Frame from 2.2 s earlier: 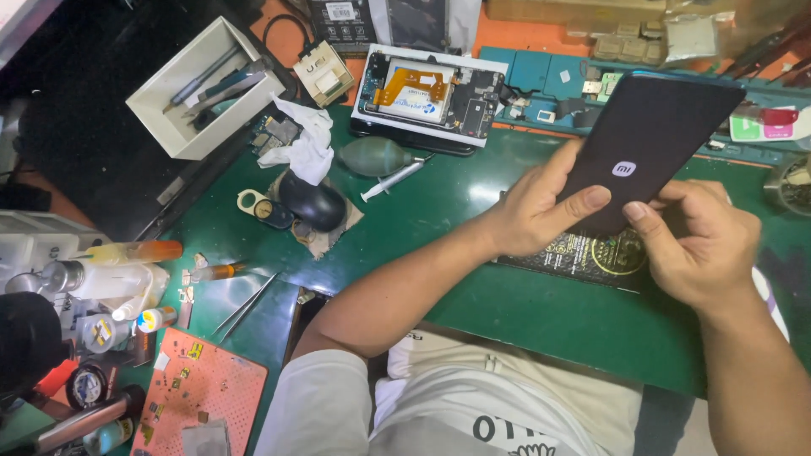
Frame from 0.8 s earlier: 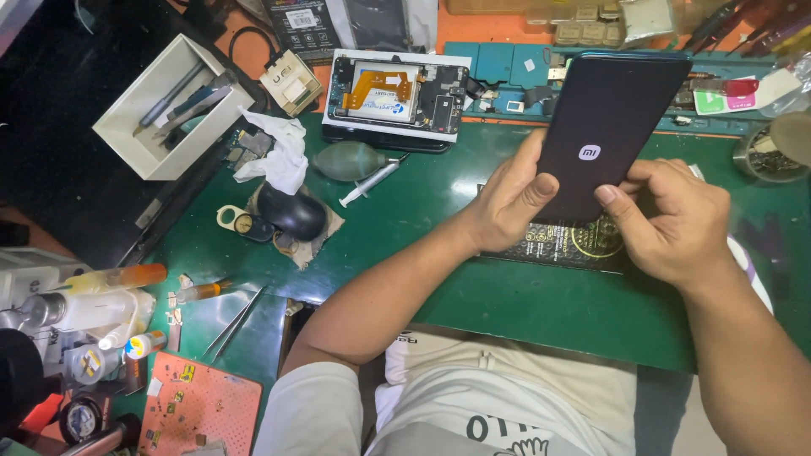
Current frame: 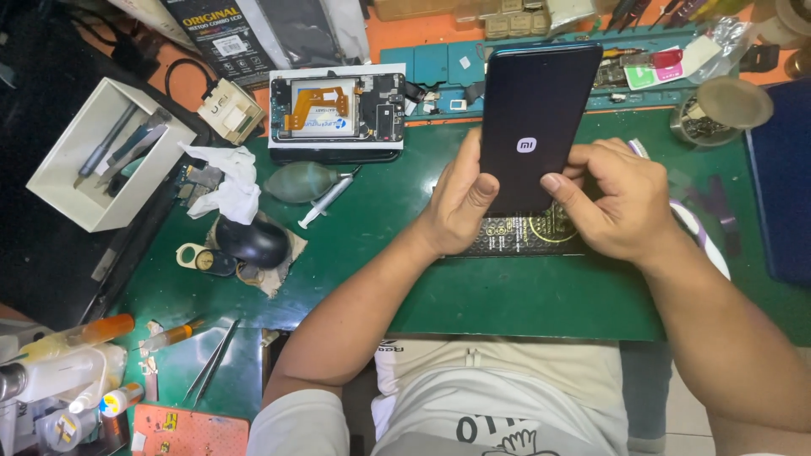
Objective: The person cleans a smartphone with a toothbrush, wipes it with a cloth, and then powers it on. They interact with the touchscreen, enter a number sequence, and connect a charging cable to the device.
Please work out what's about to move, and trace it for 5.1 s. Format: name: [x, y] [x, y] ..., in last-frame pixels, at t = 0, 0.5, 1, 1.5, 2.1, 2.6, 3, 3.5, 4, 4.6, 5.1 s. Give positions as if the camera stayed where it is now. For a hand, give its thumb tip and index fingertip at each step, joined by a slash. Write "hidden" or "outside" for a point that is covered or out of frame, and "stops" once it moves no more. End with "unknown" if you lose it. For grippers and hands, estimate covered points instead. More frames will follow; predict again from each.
blue-edged Xiaomi smartphone: [532, 129] [512, 140] [462, 158] [473, 160] [502, 179] [527, 198] [527, 197] [528, 194] [499, 186] [502, 190] [516, 203]
left hand: [490, 176]/[510, 123] [526, 203]/[504, 123] [411, 170]/[541, 149] [423, 166]/[553, 151] [460, 185]/[541, 193] [519, 210]/[543, 225] [520, 210]/[541, 225] [536, 209]/[553, 131] [452, 192]/[544, 214] [452, 196]/[544, 220] [477, 208]/[550, 247]
right hand: [550, 178]/[562, 173] [529, 218]/[547, 196] [563, 201]/[546, 192] [557, 226]/[562, 152] [519, 273]/[502, 188] [536, 255]/[535, 157] [539, 254]/[544, 148] [555, 239]/[556, 137] [593, 216]/[608, 108] [583, 215]/[601, 114] [621, 187]/[587, 112]

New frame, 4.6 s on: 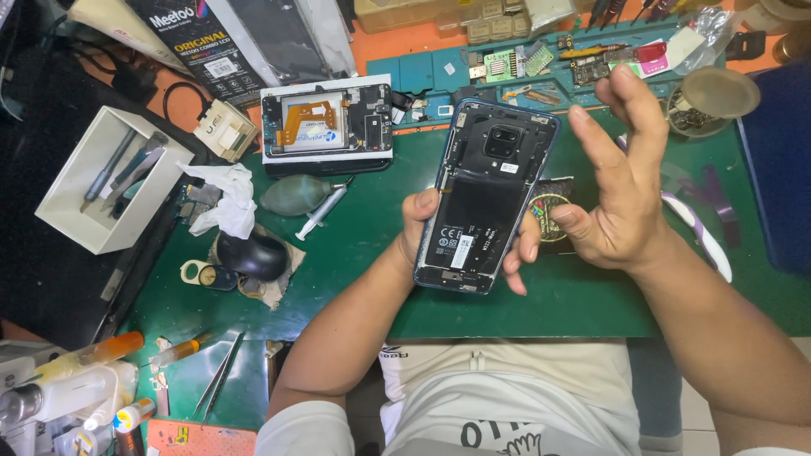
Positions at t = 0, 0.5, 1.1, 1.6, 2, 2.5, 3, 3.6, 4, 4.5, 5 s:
blue-edged Xiaomi smartphone: [484, 195] [500, 207] [518, 178] [519, 141] [525, 146] [560, 120] [541, 125] [525, 127] [507, 131] [454, 111] [454, 112]
flat black pack with gold emblem: [509, 218] [509, 218] [509, 218] [509, 218] [509, 218] [509, 218] [508, 204] [500, 191] [500, 191] [503, 181] [495, 186]
left hand: [435, 203]/[528, 223] [461, 214]/[537, 248] [532, 242]/[513, 123] [513, 169]/[473, 95] [517, 178]/[474, 102] [523, 220]/[452, 75] [487, 220]/[493, 176] [468, 154]/[498, 120] [446, 138]/[485, 135] [390, 133]/[448, 93] [385, 136]/[448, 95]
right hand: [565, 215]/[577, 116] [598, 187]/[564, 114] [621, 159]/[573, 124] [552, 174]/[541, 160] [555, 175]/[546, 164] [569, 164]/[576, 149] [557, 165]/[562, 149] [541, 165]/[540, 149] [549, 162]/[539, 152] [501, 209]/[509, 186] [586, 180]/[593, 159]

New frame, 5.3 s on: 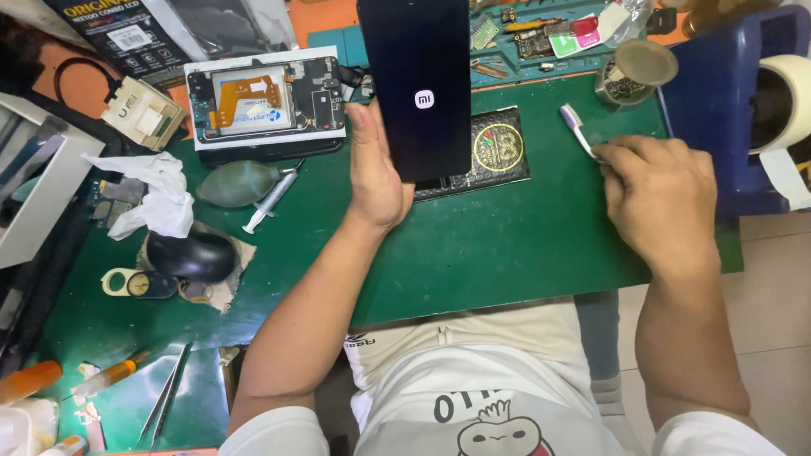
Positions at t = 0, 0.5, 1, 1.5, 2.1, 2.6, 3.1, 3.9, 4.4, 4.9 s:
blue-edged Xiaomi smartphone: [421, 84] [427, 88] [460, 101] [461, 100] [447, 105] stops
left hand: [350, 107]/[412, 67] [358, 110]/[410, 73] [380, 111]/[450, 92] [446, 126]/[454, 93] [437, 115]/[447, 132] [428, 119]/[419, 153] [431, 123]/[448, 124] [423, 119]/[408, 152] stops
right hand: [612, 165]/[599, 152] [526, 96]/[531, 80] [504, 141]/[491, 87] [495, 147]/[490, 73] [458, 212]/[467, 78] [462, 201]/[494, 76] stops

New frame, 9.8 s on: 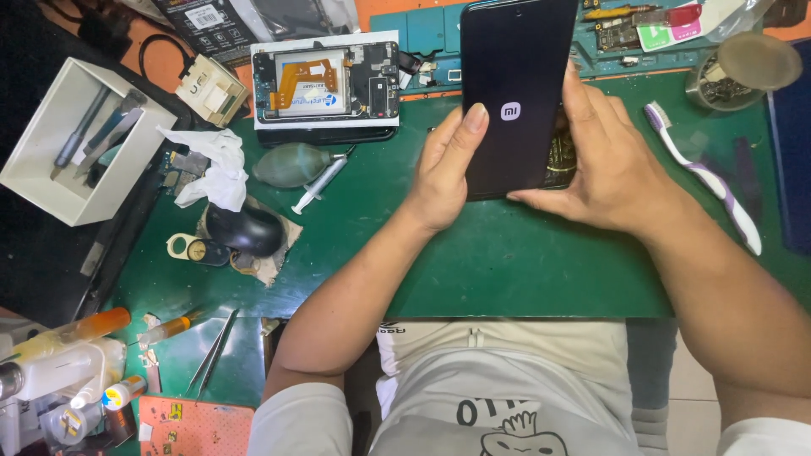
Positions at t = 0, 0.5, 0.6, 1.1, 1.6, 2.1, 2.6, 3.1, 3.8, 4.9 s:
blue-edged Xiaomi smartphone: [513, 98] [513, 97] [512, 97] [513, 98] [512, 97] [512, 98] [512, 97] [509, 100] [533, 118] [492, 93]
left hand: [480, 114]/[460, 150] [482, 113]/[462, 148] [479, 113]/[461, 150] [480, 113]/[460, 150] [480, 114]/[460, 150] [480, 114]/[460, 150] [480, 115]/[469, 147] [452, 108]/[444, 154] [465, 115]/[522, 133] [424, 104]/[483, 74]
right hand: [516, 197]/[570, 70] [513, 195]/[567, 70] [513, 195]/[568, 69] [514, 194]/[569, 69] [513, 195]/[569, 68] [514, 195]/[570, 69] [515, 198]/[568, 69] [510, 220]/[580, 62] [640, 92]/outside [525, 184]/[518, 171]

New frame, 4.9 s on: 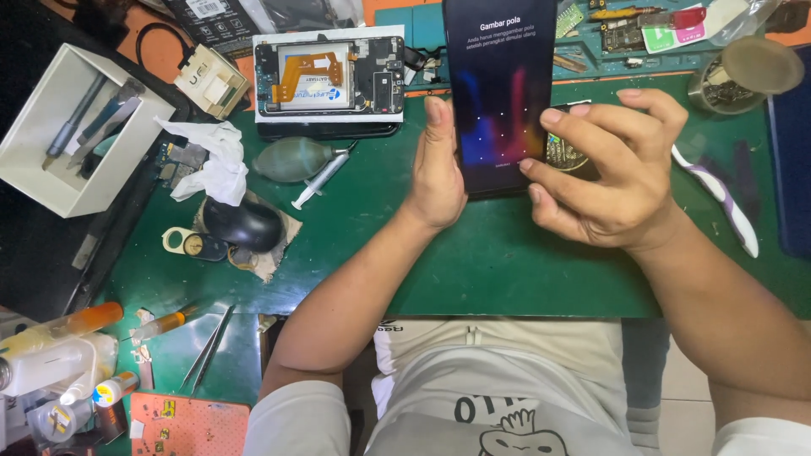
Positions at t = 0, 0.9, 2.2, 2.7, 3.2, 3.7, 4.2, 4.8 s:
blue-edged Xiaomi smartphone: [501, 91] [531, 107] [520, 99] [523, 99] [525, 95] [515, 93] stops
left hand: [432, 100]/[491, 72] [461, 115]/[514, 94] [451, 109]/[520, 84] [457, 112]/[526, 96] [456, 117]/[521, 100] [448, 111]/[517, 91] [444, 111]/[513, 91] [442, 110]/[514, 83]
right hand: [533, 183]/[526, 170] [584, 142]/[615, 66] [526, 189]/[519, 141] [537, 187]/[532, 155] [513, 196]/[513, 135] [514, 202]/[508, 140] [542, 187]/[535, 132] [515, 207]/[508, 154]

